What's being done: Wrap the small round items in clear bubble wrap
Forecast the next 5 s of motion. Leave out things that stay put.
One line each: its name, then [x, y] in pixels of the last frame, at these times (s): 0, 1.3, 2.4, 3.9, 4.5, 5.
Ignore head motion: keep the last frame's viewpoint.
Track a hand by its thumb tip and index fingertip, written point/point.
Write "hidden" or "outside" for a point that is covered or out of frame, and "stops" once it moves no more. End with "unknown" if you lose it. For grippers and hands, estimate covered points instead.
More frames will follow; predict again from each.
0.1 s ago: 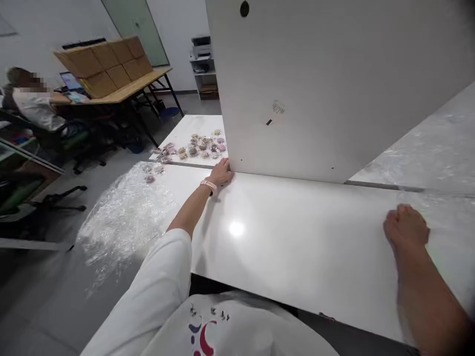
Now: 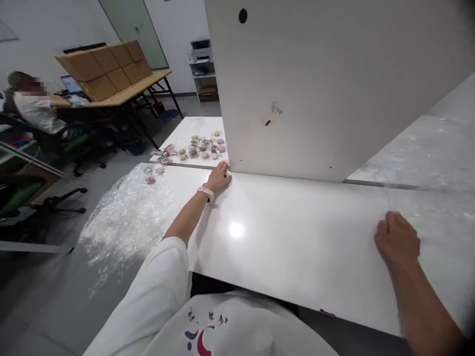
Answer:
small pink round item: hidden hidden [168, 215] [277, 242] [276, 256] [294, 262]
clear bubble wrap sheet: [442, 227] hidden [231, 262] [280, 258] [283, 263] [274, 248]
left hand: [229, 176]/[228, 164] [219, 206]/[221, 197] [165, 197]/[155, 195] [276, 252]/[288, 235] [276, 263]/[288, 250] [278, 337]/[291, 286]

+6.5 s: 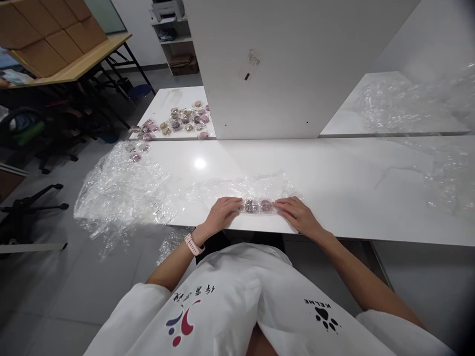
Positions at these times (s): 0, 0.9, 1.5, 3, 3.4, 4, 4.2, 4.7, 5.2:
small pink round item: [259, 206] [251, 187] [275, 196] hidden hidden hidden hidden hidden hidden
clear bubble wrap sheet: [249, 193] [260, 192] [275, 198] hidden hidden hidden hidden hidden hidden
small pink round item: hidden hidden hidden [197, 128] [203, 152] [206, 187] [264, 212] [262, 199] [248, 203]
clear bubble wrap sheet: hidden hidden hidden hidden hidden [276, 189] [279, 184] [275, 188] [301, 178]
left hand: [240, 213]/[244, 207] [243, 184]/[249, 178] [269, 193]/[268, 191] [209, 138]/[206, 131] [209, 160]/[213, 161] [212, 193]/[213, 184] [261, 217]/[264, 211] [262, 194]/[260, 192] [242, 198]/[246, 195]
right hand: [280, 211]/[272, 206] [261, 206]/[256, 191] [301, 198]/[275, 191] unknown

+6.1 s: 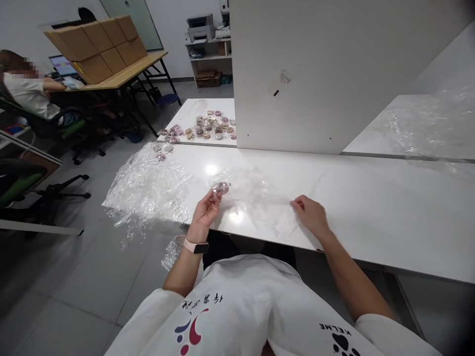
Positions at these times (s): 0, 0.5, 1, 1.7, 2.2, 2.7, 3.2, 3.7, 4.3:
small pink round item: [220, 189] [234, 203] [244, 216] [266, 209] [265, 207] [260, 206] [265, 207] [265, 199] [268, 196]
clear bubble wrap sheet: [263, 201] [274, 206] [302, 206] [302, 206] [296, 207] [290, 208] [285, 209] [278, 204] [287, 208]
left hand: [215, 194]/[219, 188] [223, 205]/[227, 200] [233, 212]/[234, 209] [266, 243]/[271, 223] [245, 197]/[244, 200] [256, 210]/[256, 200] [256, 207]/[257, 198] [255, 192]/[253, 192] [263, 197]/[252, 185]
right hand: [292, 204]/[293, 209] [292, 240]/[288, 228] [369, 185]/[375, 188] [282, 244]/[272, 236] [262, 193]/[265, 197] [265, 211]/[261, 201] [272, 205]/[273, 198] [277, 194]/[277, 198] [274, 204]/[276, 199]

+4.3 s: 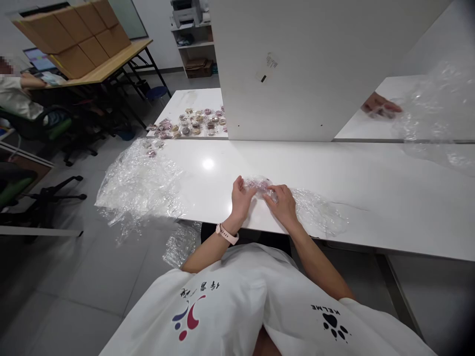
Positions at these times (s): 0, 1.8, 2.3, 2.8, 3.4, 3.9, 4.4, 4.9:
clear bubble wrap sheet: [278, 198] [400, 117] hidden hidden hidden hidden hidden hidden
clear bubble wrap sheet: hidden hidden hidden [384, 161] [280, 194] [266, 190] stops
left hand: [254, 188]/[243, 177] [234, 192]/[236, 187] [235, 190]/[239, 189] [235, 193]/[239, 191] [239, 196]/[237, 186] [232, 168]/[234, 163] [216, 140]/[216, 128] [213, 136]/[215, 128]
right hand: [266, 195]/[267, 190] [383, 121]/[414, 113] unknown

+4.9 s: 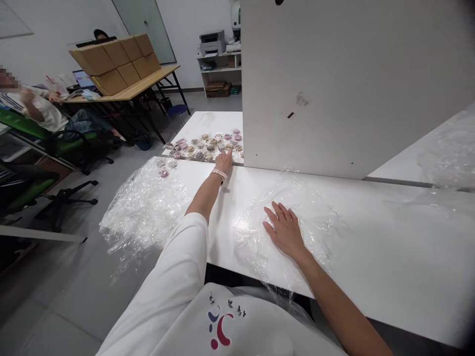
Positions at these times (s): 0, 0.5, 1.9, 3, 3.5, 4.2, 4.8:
small shiny round item: [228, 151] [284, 238] [277, 232] [288, 248] [285, 249] [288, 245] [303, 257]
clear bubble wrap sheet: [288, 229] [302, 242] [303, 236] [298, 240] [297, 249] [302, 250] [316, 259]
left hand: [229, 160]/[231, 152] [281, 245]/[287, 227] [268, 231]/[275, 221] [280, 254]/[288, 248] [273, 234]/[279, 228] [282, 246]/[267, 225] [300, 256]/[288, 239]
right hand: [266, 223]/[265, 209] [310, 224]/[304, 213] [282, 235]/[278, 218] [289, 244]/[287, 236] [296, 237]/[297, 233] [283, 245]/[289, 240] [317, 260]/[304, 247]

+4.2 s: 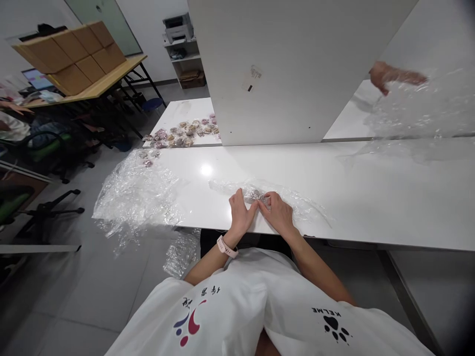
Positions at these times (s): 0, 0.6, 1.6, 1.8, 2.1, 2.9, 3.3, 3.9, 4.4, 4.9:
small shiny round item: [259, 197] [265, 195] [346, 124] [337, 128] [337, 128] hidden hidden hidden hidden hidden
clear bubble wrap sheet: [271, 199] [274, 195] [350, 123] [342, 127] [342, 127] hidden hidden hidden hidden hidden
large clear bubble wrap sheet: hidden hidden [412, 101] [412, 101] [412, 101] [331, 190] [314, 195] [319, 201] [303, 198] [278, 190]
left hand: [257, 200]/[244, 188] [263, 196]/[256, 189] [234, 211]/[238, 206] [234, 209]/[237, 204] [234, 209]/[237, 204] [252, 203]/[255, 196] [261, 225]/[269, 210] [242, 206]/[241, 192] [237, 209]/[238, 191] [222, 175]/[223, 172]
right hand: [258, 201]/[264, 198] [280, 201]/[273, 198] [351, 114]/[354, 119] [339, 136]/[358, 131] [334, 191]/[335, 183] [275, 214]/[268, 211] [342, 152]/[347, 144] [384, 164]/[389, 155] [368, 183]/[372, 178] unknown

